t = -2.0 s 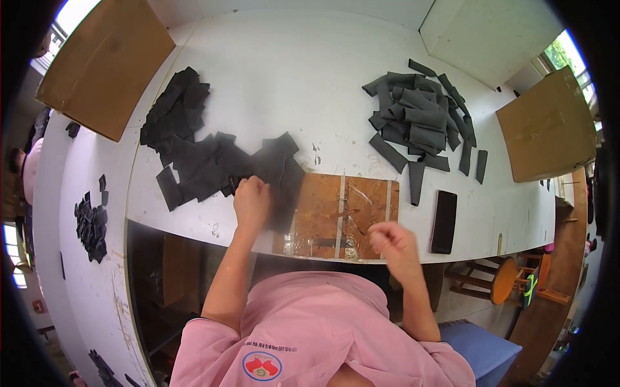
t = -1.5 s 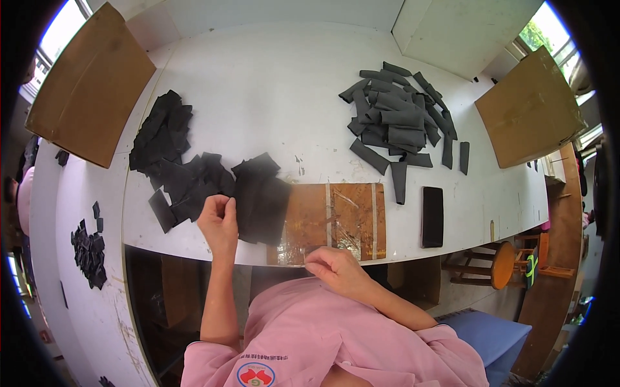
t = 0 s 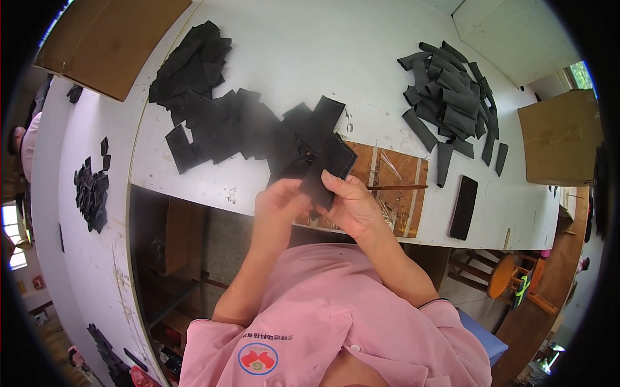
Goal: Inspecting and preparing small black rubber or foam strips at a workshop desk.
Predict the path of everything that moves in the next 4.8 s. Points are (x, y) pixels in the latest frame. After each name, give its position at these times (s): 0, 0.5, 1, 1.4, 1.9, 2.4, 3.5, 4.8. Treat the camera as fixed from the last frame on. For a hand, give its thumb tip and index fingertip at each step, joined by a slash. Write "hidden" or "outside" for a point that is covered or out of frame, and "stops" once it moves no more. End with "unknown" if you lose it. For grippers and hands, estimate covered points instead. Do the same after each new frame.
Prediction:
black fabric sleeve: (327, 170) (326, 197) (338, 207) (363, 245) (393, 225) (406, 239) (387, 181) (384, 184)
left hand: (308, 196)/(308, 185) (321, 199)/(320, 196) (329, 211)/(329, 198) (354, 256)/(364, 222) (379, 225)/(383, 215) (403, 218)/(431, 190) (382, 180)/(381, 157) (389, 193)/(390, 171)
right hand: (327, 170)/(321, 170) (327, 211)/(335, 198) (347, 212)/(344, 215) (367, 224)/(359, 229) (395, 227)/(398, 226) (433, 198)/(422, 212) (394, 163)/(388, 178) (369, 199)/(383, 193)

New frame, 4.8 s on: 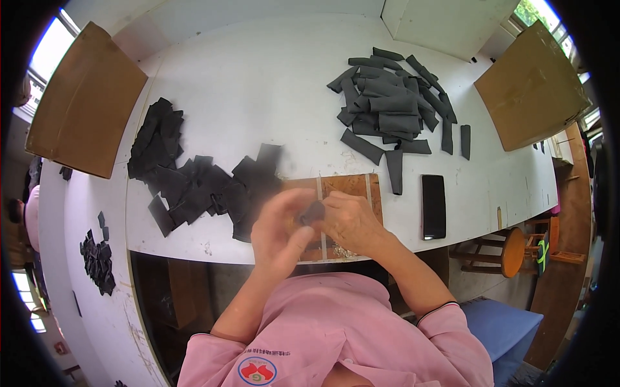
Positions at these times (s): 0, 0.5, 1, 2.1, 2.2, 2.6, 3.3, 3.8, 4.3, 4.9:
black fabric sleeve: (312, 213) (330, 215) (333, 217) (299, 211) (297, 195) hidden hidden hidden hidden hidden
black fabric sleeve: (267, 161) (267, 161) (267, 161) (267, 161) (267, 161) (269, 154) (282, 236) (308, 243) (316, 248) (305, 230)
left hand: (308, 222)/(305, 201) (333, 218)/(332, 213) (327, 215)/(326, 215) (271, 204)/(280, 202) (266, 181)/(271, 176) (264, 150)/(257, 149) (294, 250)/(294, 239) (275, 247)/(287, 247) (291, 254)/(292, 253) (296, 250)/(293, 248)
right hand: (308, 229)/(322, 220) (310, 226)/(314, 214) (313, 223)/(321, 218) (307, 227)/(322, 224) (312, 218)/(327, 216) (346, 205)/(342, 209) (295, 244)/(302, 244) (324, 256)/(324, 248) (325, 263)/(322, 254) (310, 251)/(309, 244)

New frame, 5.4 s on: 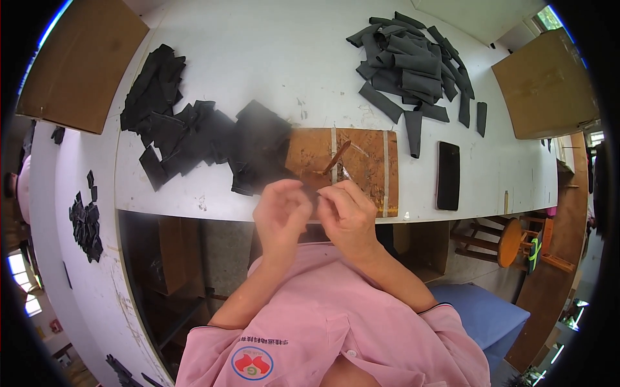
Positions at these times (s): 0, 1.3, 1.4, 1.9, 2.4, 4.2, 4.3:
black fabric sleeve: (313, 200) (328, 232) (333, 224) (336, 190) (331, 153) stops
left hand: (305, 198)/(297, 187) (322, 233)/(331, 205) (332, 234)/(340, 200) (312, 182)/(341, 147) (307, 150)/(316, 135) (351, 155)/(351, 151) (351, 155)/(352, 152)
right hand: (323, 202)/(325, 194) (337, 197)/(333, 204) (341, 199)/(337, 206) (363, 146)/(364, 166) (345, 138)/(346, 158) (336, 171)/(335, 161) (336, 170)/(335, 158)

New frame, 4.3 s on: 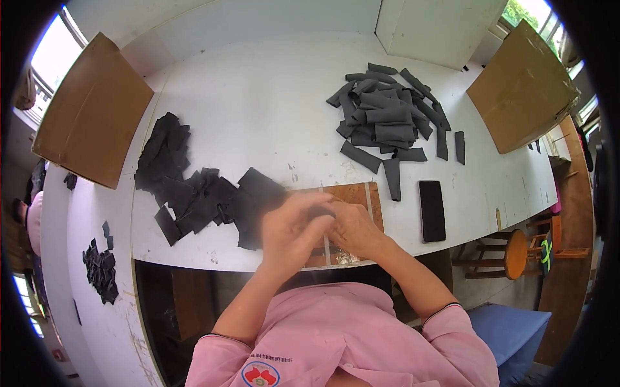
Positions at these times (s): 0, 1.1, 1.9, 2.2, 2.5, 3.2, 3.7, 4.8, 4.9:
black fabric sleeve: (322, 211) (379, 106) stops
black fabric sleeve: (261, 188) (260, 187) (301, 244) (306, 244) (307, 242) (317, 244) (295, 255) (314, 265) (313, 261)
left hand: (326, 212)/(327, 210) (248, 167)/(239, 162) (274, 274)/(261, 256) (281, 267)/(281, 248) (284, 262)/(281, 252) (295, 258)/(293, 255) (294, 265)/(290, 262) (311, 272)/(306, 250) (306, 265)/(302, 247)
right hand: (323, 224)/(321, 214) (356, 183)/(358, 207) (297, 241)/(292, 238) (301, 237)/(294, 239) (301, 233)/(296, 242) (318, 239)/(308, 250) (298, 270)/(304, 256) (321, 250)/(321, 258) (316, 254)/(320, 257)

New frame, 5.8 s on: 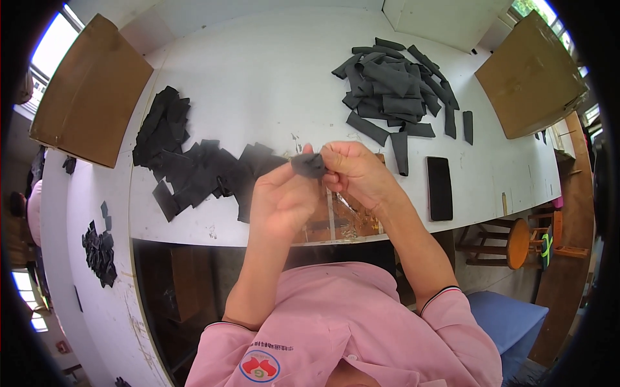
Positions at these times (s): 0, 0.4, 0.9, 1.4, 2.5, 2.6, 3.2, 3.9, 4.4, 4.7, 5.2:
black fabric sleeve: (308, 165) (315, 182) (295, 181) (329, 181) hidden hidden hidden hidden hidden hidden hidden
black fabric sleeve: hidden hidden hidden hidden (257, 157) (256, 158) (277, 188) (306, 242) (311, 252) (300, 262) (302, 268)
left hand: (293, 158)/(302, 148) (297, 182)/(305, 172) (284, 195)/(284, 187) (333, 182)/(335, 175) (253, 148)/(244, 147) (254, 154)/(246, 149) (237, 182)/(249, 172) (277, 231)/(285, 210) (298, 255)/(301, 245) (289, 256)/(287, 251) (288, 274)/(291, 265)
right hand: (323, 145)/(328, 169) (322, 175)/(327, 190) (316, 197)/(334, 189) (321, 206)/(324, 195) (370, 101)/(359, 121) (363, 152)/(353, 170) (278, 231)/(285, 210) (300, 255)/(304, 243) (308, 266)/(308, 252) (313, 276)/(321, 259) (315, 278)/(319, 264)

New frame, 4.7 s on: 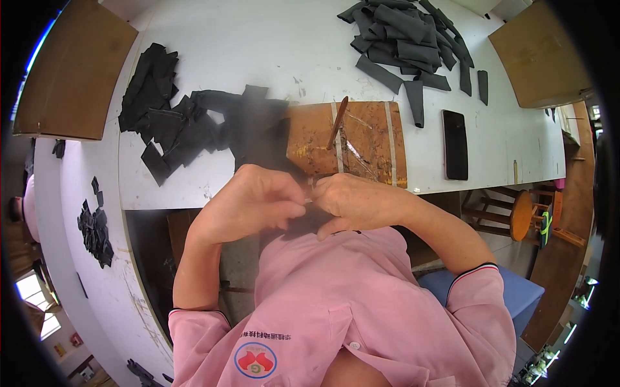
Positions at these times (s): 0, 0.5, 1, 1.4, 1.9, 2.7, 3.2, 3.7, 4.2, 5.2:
black fabric sleeve: (310, 219) (312, 225) (317, 234) (322, 235) (310, 226) (301, 193) (306, 192) (276, 190) (262, 208) (307, 183)
left hand: (297, 212)/(295, 207) (298, 233)/(301, 223) (298, 248)/(301, 237) (306, 243)/(306, 236) (305, 233)/(302, 228) (289, 213)/(291, 204) (304, 195)/(297, 193) (265, 195)/(261, 191) (244, 196)/(241, 195) (296, 204)/(291, 179)
right hand: (324, 235)/(332, 215) (326, 237)/(330, 221) (329, 236)/(331, 223) (330, 243)/(332, 229) (321, 230)/(321, 224) (331, 204)/(337, 181) (303, 190)/(303, 178) (285, 191)/(286, 181) (253, 197)/(252, 188) (313, 182)/(315, 181)

